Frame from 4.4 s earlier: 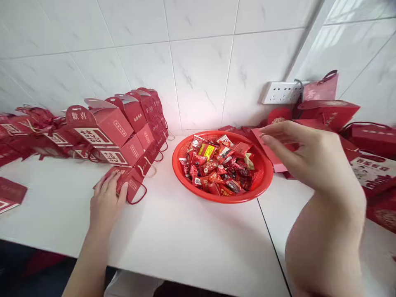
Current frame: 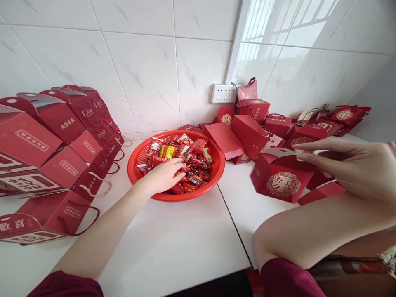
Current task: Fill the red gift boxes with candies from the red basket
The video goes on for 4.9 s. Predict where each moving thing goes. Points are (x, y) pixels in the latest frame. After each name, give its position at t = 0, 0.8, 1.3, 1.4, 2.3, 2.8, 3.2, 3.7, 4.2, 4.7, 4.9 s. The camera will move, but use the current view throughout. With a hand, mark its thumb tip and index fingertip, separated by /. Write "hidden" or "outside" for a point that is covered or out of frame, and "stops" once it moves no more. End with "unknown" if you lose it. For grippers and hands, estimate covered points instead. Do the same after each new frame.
red gift box with gold emblem and white interior: (282, 175) (165, 165) (171, 161) (171, 161) (168, 143) (171, 144) (172, 148) (174, 142) (172, 150) (176, 157) (174, 158)
left hand: (187, 171)/(189, 168) (176, 169)/(169, 137) (179, 173)/(175, 139) (179, 174)/(176, 139) (171, 160)/(171, 162) (171, 162)/(174, 163) (175, 166)/(183, 164) (175, 159)/(169, 139) (179, 169)/(164, 168) (183, 174)/(171, 163) (183, 176)/(177, 145)
right hand: (297, 150)/(297, 144) (178, 151)/(172, 153) (188, 162)/(191, 173) (188, 162)/(188, 171) (179, 148)/(186, 157) (191, 142)/(194, 154) (191, 148)/(194, 157) (194, 139)/(201, 148) (184, 141)/(183, 140) (185, 142)/(179, 143) (184, 142)/(175, 143)

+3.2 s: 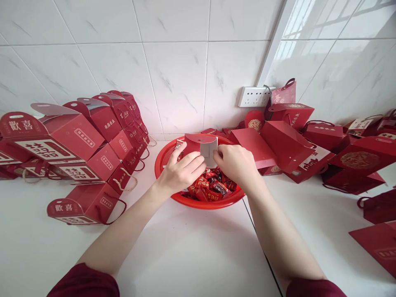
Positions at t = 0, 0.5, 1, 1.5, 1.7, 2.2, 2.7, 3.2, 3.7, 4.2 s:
red gift box with gold emblem and white interior: (202, 151) (206, 146) (203, 154) (207, 161) (206, 163) (174, 141) (179, 142) (180, 143) (183, 145) (185, 147)
red candy packet with white label: hidden hidden hidden hidden hidden hidden hidden hidden (193, 194) (186, 175)
left hand: (200, 169)/(209, 168) (201, 163)/(196, 141) (204, 173)/(189, 170) (209, 179)/(198, 167) (209, 181)/(208, 149) (168, 135)/(167, 134) (172, 135)/(173, 134) (174, 135)/(175, 135) (177, 137)/(177, 136) (186, 143)/(178, 137)
right hand: (219, 152)/(221, 162) (223, 143)/(231, 154) (214, 144)/(213, 144) (213, 146)/(206, 145) (213, 146)/(203, 146) (200, 178)/(189, 183) (232, 171)/(224, 176) (194, 192)/(178, 182) (200, 195)/(194, 194) (193, 175)/(193, 171)

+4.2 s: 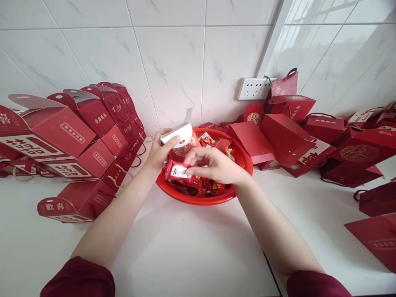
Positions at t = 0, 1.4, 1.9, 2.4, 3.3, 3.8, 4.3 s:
red gift box with gold emblem and white interior: (181, 142) (205, 169) (204, 168) (202, 158) (188, 147) stops
red candy packet with white label: (181, 172) hidden (200, 174) hidden hidden hidden hidden
left hand: (181, 138)/(173, 132) (203, 189)/(214, 150) (202, 190)/(213, 149) (203, 175)/(204, 139) (189, 145)/(178, 131) (190, 146)/(180, 132) (191, 148)/(181, 133)

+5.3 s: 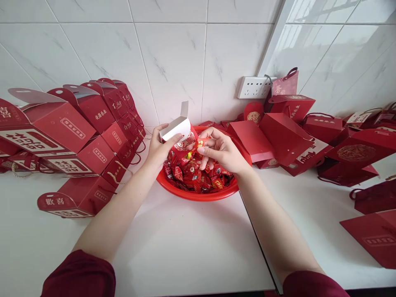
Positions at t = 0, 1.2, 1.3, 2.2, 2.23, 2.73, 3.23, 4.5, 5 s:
red gift box with gold emblem and white interior: (180, 138) (173, 130) (171, 131) (168, 134) stops
small orange-red wrapped candy: (200, 145) (200, 137) (197, 139) (194, 142) (193, 142) (153, 117) hidden hidden hidden
left hand: (182, 137)/(169, 125) (164, 137)/(166, 128) (172, 138)/(173, 134) (192, 146)/(185, 154) (191, 145)/(185, 154) (146, 119)/(152, 125) (168, 133)/(167, 126) (190, 188)/(188, 185) (201, 171)/(192, 176)
right hand: (199, 149)/(202, 143) (201, 143)/(201, 143) (199, 145)/(200, 145) (195, 149)/(196, 147) (195, 149)/(197, 147) (196, 149)/(195, 152) (194, 152)/(193, 156) (207, 181)/(201, 181) (203, 187)/(205, 186)

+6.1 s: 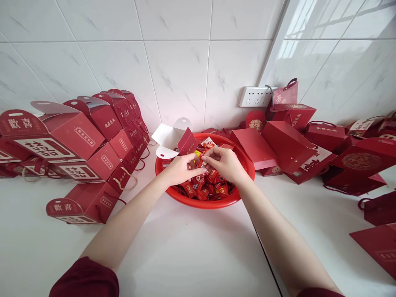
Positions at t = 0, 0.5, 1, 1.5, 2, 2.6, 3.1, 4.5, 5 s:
small dark red wrapped candy: hidden hidden hidden hidden hidden hidden hidden (198, 176) (195, 168)
left hand: (207, 172)/(198, 170) (187, 189)/(199, 190) (189, 193)/(191, 193) (202, 157)/(199, 163) (204, 163)/(201, 169) (203, 183)/(205, 183) (203, 174)/(203, 167) (201, 182)/(196, 180) (204, 175)/(196, 172)
right hand: (202, 158)/(205, 161) (205, 163)/(206, 166) (210, 155)/(205, 153) (206, 155)/(202, 151) (207, 149)/(204, 157) (212, 145)/(210, 149) (207, 150)/(206, 154) (206, 157)/(206, 161) (200, 171)/(199, 167)

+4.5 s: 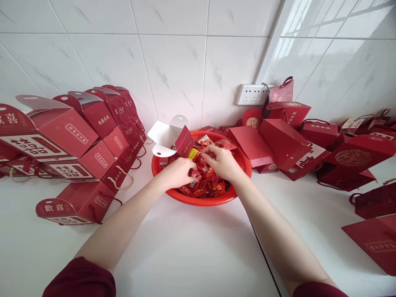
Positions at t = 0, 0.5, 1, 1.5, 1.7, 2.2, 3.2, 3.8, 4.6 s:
red gift box with gold emblem and white interior: (173, 139) (173, 139) (174, 140) (182, 136) (185, 137) (144, 117) (185, 134) (183, 141) (196, 149)
red candy packet with white label: hidden hidden hidden (185, 141) (187, 138) (186, 138) (184, 138) (187, 145) (190, 154)
small dark red wrapped candy: (196, 174) (192, 166) hidden hidden hidden hidden hidden hidden hidden
left hand: (198, 180)/(193, 178) (202, 173)/(193, 170) (162, 147)/(171, 143) (173, 153)/(181, 156) (173, 151)/(183, 154) (150, 133)/(160, 123) (171, 150)/(192, 155) (182, 151)/(192, 151) (175, 152)/(179, 160)
right hand: (203, 155)/(204, 159) (198, 168)/(196, 164) (204, 148)/(204, 152) (202, 149)/(207, 163) (201, 151)/(207, 165) (206, 170)/(205, 177) (199, 181)/(202, 179) (206, 179)/(205, 183) (222, 158)/(220, 150)

